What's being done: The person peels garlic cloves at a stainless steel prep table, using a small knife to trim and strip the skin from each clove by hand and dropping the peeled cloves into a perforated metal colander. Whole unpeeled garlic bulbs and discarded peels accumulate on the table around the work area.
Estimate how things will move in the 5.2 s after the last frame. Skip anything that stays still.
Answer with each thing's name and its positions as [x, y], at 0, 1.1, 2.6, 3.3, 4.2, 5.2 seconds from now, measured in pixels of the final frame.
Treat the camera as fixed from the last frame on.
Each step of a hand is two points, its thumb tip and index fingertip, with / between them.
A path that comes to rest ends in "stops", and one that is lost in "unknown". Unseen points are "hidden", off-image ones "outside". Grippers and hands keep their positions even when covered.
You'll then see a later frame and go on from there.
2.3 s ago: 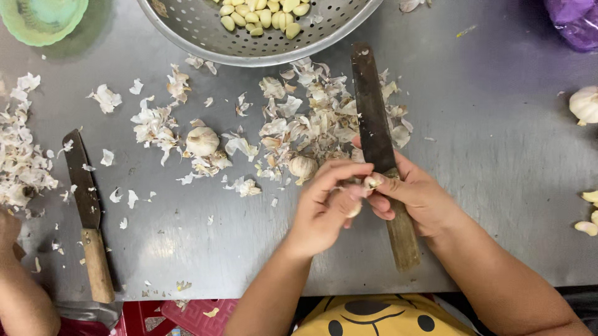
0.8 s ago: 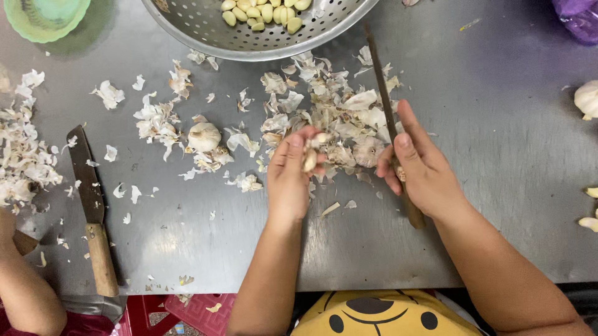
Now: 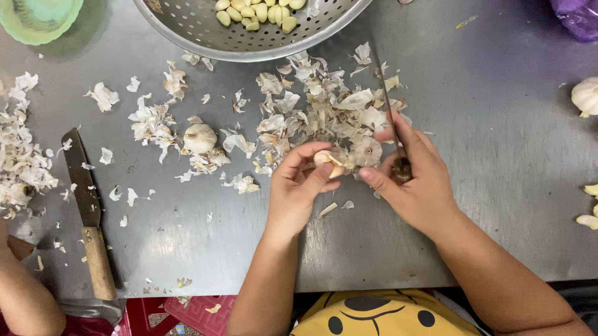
wooden-handled knife: [392, 126] [340, 173] [386, 142] [347, 164] [359, 174] [376, 147]
garlic clove: [328, 162] [331, 175] [322, 166] [334, 163] [331, 163] [252, 8]
left hand: [330, 169]/[329, 149] [336, 179]/[323, 172] [326, 175]/[328, 144] [337, 172]/[331, 147] [327, 162]/[331, 154] [270, 36]/[248, 20]
right hand: [366, 175]/[388, 116] [354, 193]/[345, 162] [396, 150]/[390, 113] [367, 182]/[348, 154] [373, 180]/[347, 149] [392, 154]/[371, 128]

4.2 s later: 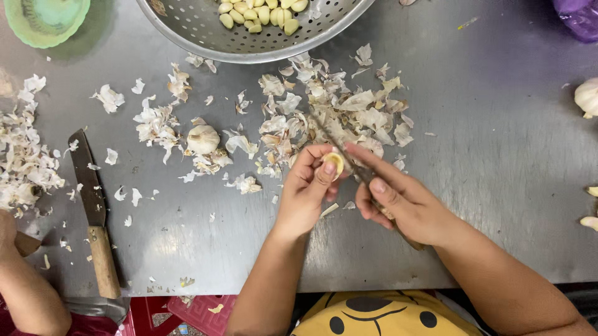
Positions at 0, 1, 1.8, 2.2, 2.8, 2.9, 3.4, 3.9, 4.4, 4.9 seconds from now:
wooden-handled knife: [361, 175] [378, 148] [363, 157] [398, 168] [351, 166] [351, 167] [373, 147] [353, 163] [387, 150] [358, 170]
garlic clove: [333, 164] [255, 11] hidden hidden hidden hidden hidden hidden hidden hidden
garlic clove: hidden hidden [353, 160] [344, 161] [342, 164] [341, 165] [341, 162] [344, 164] [336, 162] [345, 166]
left hand: [329, 163]/[333, 155] [272, 39]/[250, 23] [353, 174]/[353, 144] [347, 175]/[346, 148] [344, 171]/[339, 155] [345, 172]/[340, 154] [348, 172]/[340, 152] [348, 168]/[339, 157] [342, 174]/[333, 153] [343, 176]/[339, 158]
right hand: [374, 181]/[349, 150] [394, 155]/[373, 130] [381, 177]/[359, 155] [399, 155]/[394, 117] [373, 185]/[352, 154] [374, 184]/[353, 155] [387, 164]/[375, 137] [375, 181]/[359, 141] [396, 158]/[373, 134] [385, 184]/[353, 155]

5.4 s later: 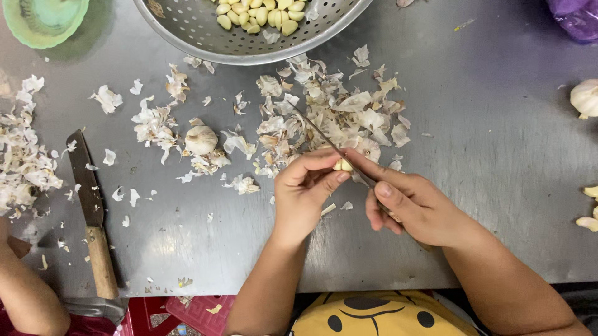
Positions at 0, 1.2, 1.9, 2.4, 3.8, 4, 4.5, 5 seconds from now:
wooden-handled knife: [356, 171] [355, 168] [359, 173] [372, 159] [379, 151] [382, 146] [360, 165] [356, 173]
garlic clove: [343, 165] [338, 159] [337, 158] [333, 153] [345, 174] [331, 172] [352, 166] [338, 162]
left hand: [341, 176]/[336, 159] [338, 174]/[331, 150] [333, 169]/[333, 138] [323, 158]/[326, 138] [333, 175]/[339, 161] [324, 173]/[333, 154] [342, 176]/[337, 144] [332, 166]/[331, 143]
right hand: [381, 185]/[351, 156] [370, 185]/[350, 151] [373, 183]/[348, 154] [389, 176]/[365, 139] [400, 167]/[360, 170] [406, 165]/[362, 151] [380, 181]/[354, 155] [380, 190]/[355, 153]

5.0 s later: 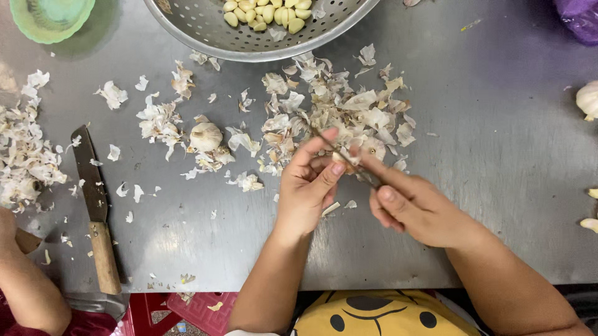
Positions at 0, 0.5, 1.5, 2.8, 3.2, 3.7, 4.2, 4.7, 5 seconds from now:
wooden-handled knife: [360, 172] [369, 163] [351, 167] [366, 164] [375, 165] [355, 170] [350, 179] [371, 167] [371, 161]
garlic clove: [342, 161] [348, 160] [339, 162] [347, 161] [330, 150] [344, 150] [343, 159] [342, 162] [339, 157]
left hand: [336, 165]/[335, 142] [341, 170]/[344, 145] [326, 157]/[329, 156] [342, 167]/[340, 153] [324, 156]/[330, 142] [332, 165]/[333, 154] [333, 172]/[333, 156] [328, 169]/[336, 156] [321, 160]/[329, 145]
right hand: [384, 189]/[359, 152] [389, 170]/[354, 155] [376, 186]/[352, 155] [385, 175]/[356, 150] [386, 179]/[363, 141] [372, 189]/[358, 145] [358, 198]/[355, 147] [392, 173]/[358, 163] [390, 172]/[358, 160]

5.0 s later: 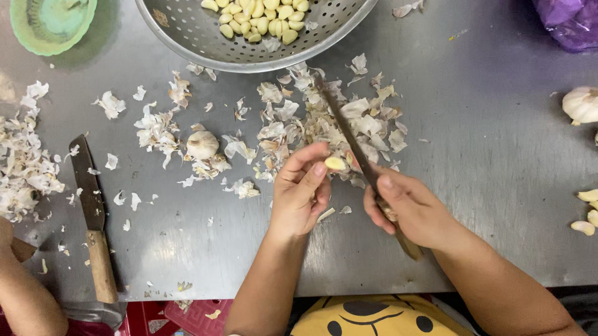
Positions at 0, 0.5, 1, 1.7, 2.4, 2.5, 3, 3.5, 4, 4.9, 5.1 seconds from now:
wooden-handled knife: [365, 167] [359, 170] [363, 166] [362, 177] [405, 132] [405, 132] [399, 134] [398, 132] [395, 155] [419, 120] [408, 133]
garlic clove: [335, 163] [340, 160] [345, 166] [341, 165] [227, 29] hidden hidden hidden hidden hidden hidden
small garlic bulb: hidden hidden [298, 168] [298, 168] [298, 168] [298, 168] [331, 167] [377, 158] [386, 169] [346, 173] [350, 162]
left hand: [317, 166]/[324, 151] [332, 167]/[330, 157] [339, 173]/[339, 164] [339, 175]/[335, 158] [251, 16]/outside [280, 52]/[257, 14] [326, 178]/[330, 153] [364, 167]/[354, 173] [323, 174]/[321, 188] [349, 190]/[343, 160] [345, 183]/[339, 161]
right hand: [384, 177]/[353, 166] [378, 183]/[350, 160] [387, 179]/[348, 166] [378, 188]/[350, 161] [421, 131]/[387, 114] [419, 133]/[396, 106] [407, 143]/[390, 113] [373, 171]/[370, 143] [392, 164]/[368, 174] [397, 151]/[394, 119] [397, 186]/[377, 135]

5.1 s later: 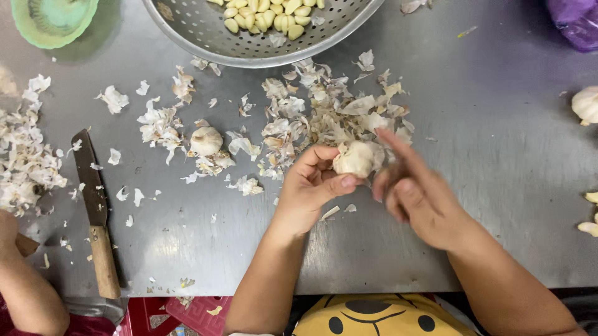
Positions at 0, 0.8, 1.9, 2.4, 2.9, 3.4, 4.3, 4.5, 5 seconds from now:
wooden-handled knife: [414, 131] [365, 184] [390, 169] [409, 134] [412, 137] [396, 149] [360, 181] [375, 177] [371, 167]
small garlic bulb: [355, 160] [358, 165] [346, 169] [371, 168] [365, 174] hidden hidden [358, 177] [352, 175]
left hand: [350, 182]/[344, 158] [357, 192]/[340, 170] [349, 173]/[343, 165] [329, 153]/[310, 137] [369, 182]/[371, 166] [367, 187]/[369, 170] [351, 187]/[348, 182] [356, 187]/[350, 178] [356, 178]/[351, 163]
right hand: [403, 185]/[383, 133] [378, 201]/[373, 145] [390, 168]/[365, 162] [381, 169]/[381, 158] [374, 181]/[372, 175] [377, 185]/[364, 174] [369, 201]/[364, 166] [393, 189]/[367, 174] [389, 175]/[365, 169]

